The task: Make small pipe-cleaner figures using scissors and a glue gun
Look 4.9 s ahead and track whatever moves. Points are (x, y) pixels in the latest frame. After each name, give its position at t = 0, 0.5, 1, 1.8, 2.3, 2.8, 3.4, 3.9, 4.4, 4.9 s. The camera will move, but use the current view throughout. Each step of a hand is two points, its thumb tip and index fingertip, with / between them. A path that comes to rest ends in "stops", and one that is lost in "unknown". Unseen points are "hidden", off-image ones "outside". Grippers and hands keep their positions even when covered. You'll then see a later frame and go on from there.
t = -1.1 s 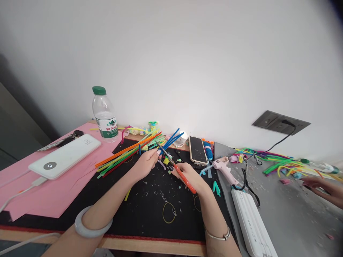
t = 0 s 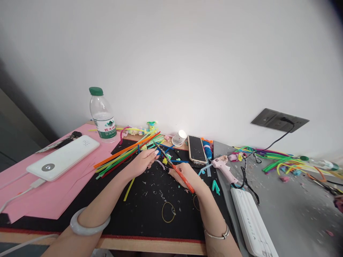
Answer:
scissors with red and yellow handles: (176, 168) (176, 164) (178, 163) (162, 180) stops
bunch of blue pipe cleaners: (167, 148) (167, 148) (167, 148) (167, 148) (167, 148) (164, 146) (144, 152) (158, 146) (166, 147) (166, 147)
right hand: (170, 171)/(181, 177) (171, 166)/(178, 170) (174, 164)/(178, 166) (165, 174)/(163, 168) (182, 159)/(177, 158) (174, 148)/(166, 143) (152, 155)/(147, 153) (161, 152)/(159, 155) (172, 155)/(170, 154) (168, 157)/(167, 157)

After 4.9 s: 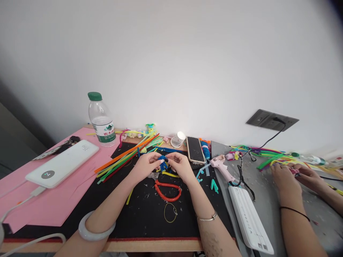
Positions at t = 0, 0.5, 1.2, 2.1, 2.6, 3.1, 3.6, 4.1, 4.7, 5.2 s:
short blue pipe-cleaner piece: (162, 158) (156, 157) (154, 151) (145, 146) (165, 154) (166, 158) stops
left hand: (165, 161)/(164, 160) (159, 158)/(160, 156) (155, 152)/(156, 150) (147, 146)/(144, 143) (162, 155)/(161, 152) (164, 160)/(165, 159) (164, 160)/(165, 159) (164, 160)/(162, 156) stops
right hand: (168, 159)/(167, 159) (175, 155)/(171, 153) (171, 158)/(168, 158) (172, 156)/(172, 153) (170, 156)/(169, 153) (167, 157)/(169, 159) (169, 157)/(170, 157) (168, 157)/(169, 159) stops

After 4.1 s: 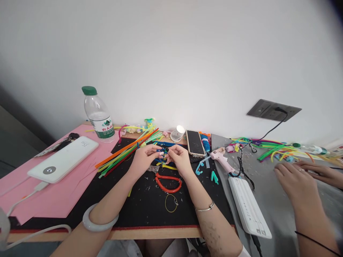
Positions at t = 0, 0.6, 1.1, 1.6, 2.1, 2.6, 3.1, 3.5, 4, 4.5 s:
right hand: (168, 150)/(169, 152) (169, 149)/(170, 154) (168, 150)/(171, 154) (168, 150)/(170, 154) (167, 152)/(167, 152) (166, 152)/(167, 152) (165, 150)/(168, 155) (165, 150)/(167, 155) (165, 150)/(167, 156) (190, 143)/(198, 137)

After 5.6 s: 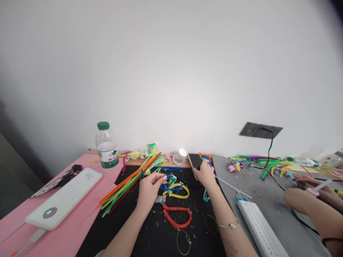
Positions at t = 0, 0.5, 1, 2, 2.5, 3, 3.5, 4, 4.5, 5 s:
short blue pipe-cleaner piece: (166, 178) (167, 177) (166, 177) (166, 177) (166, 177) (165, 177) (165, 177) (175, 186) stops
left hand: (166, 177)/(165, 177) (165, 177)/(165, 178) (165, 177)/(164, 177) (164, 177)/(163, 177) (165, 176)/(163, 176) (165, 176)/(163, 176) (165, 177)/(163, 176) (173, 184)/(173, 183) (176, 187)/(175, 185) (175, 186)/(175, 185)
right hand: (195, 168)/(201, 161) (204, 181)/(202, 170) (200, 172)/(201, 162) (202, 173)/(203, 163) (206, 173)/(206, 163) (213, 172)/(209, 164) (211, 172)/(207, 164) (183, 182)/(179, 182) (181, 185)/(182, 190) (180, 184)/(180, 189)

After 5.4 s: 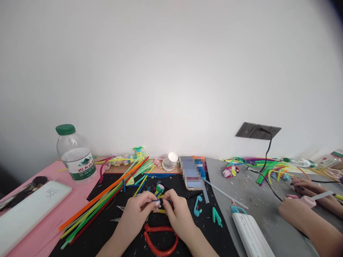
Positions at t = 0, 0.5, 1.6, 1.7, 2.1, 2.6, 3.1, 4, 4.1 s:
short blue pipe-cleaner piece: (160, 202) (160, 205) (162, 205) (162, 205) (162, 202) (161, 203) (163, 202) (156, 198) (154, 195)
left hand: (158, 201)/(157, 207) (157, 204)/(156, 212) (157, 203)/(155, 214) (157, 203)/(155, 213) (156, 198)/(156, 207) (158, 200)/(156, 208) (158, 202)/(157, 210) (155, 197)/(155, 207) (153, 194)/(153, 201)
right hand: (165, 200)/(164, 205) (166, 200)/(166, 206) (167, 198)/(170, 207) (167, 199)/(170, 207) (168, 201)/(166, 202) (165, 201)/(168, 209) (170, 198)/(170, 206) (193, 183)/(191, 180) (213, 176)/(214, 171)

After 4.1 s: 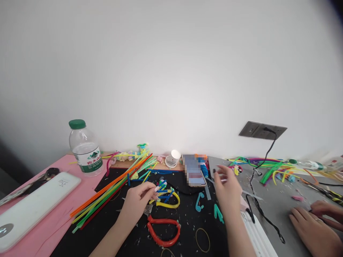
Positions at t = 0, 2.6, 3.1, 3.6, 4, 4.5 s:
pink glue gun: (241, 200) (223, 172) (222, 174) (212, 176) (205, 177) (195, 188)
short blue pipe-cleaner piece: (158, 188) (153, 184) (153, 183) (153, 182) (155, 184) (159, 189)
left hand: (156, 188)/(157, 194) (150, 185)/(149, 188) (151, 183)/(150, 184) (152, 183)/(150, 184) (153, 184)/(153, 184) (158, 188)/(157, 188)
right hand: (215, 173)/(216, 168) (218, 177)/(229, 173) (215, 176)/(213, 168) unknown

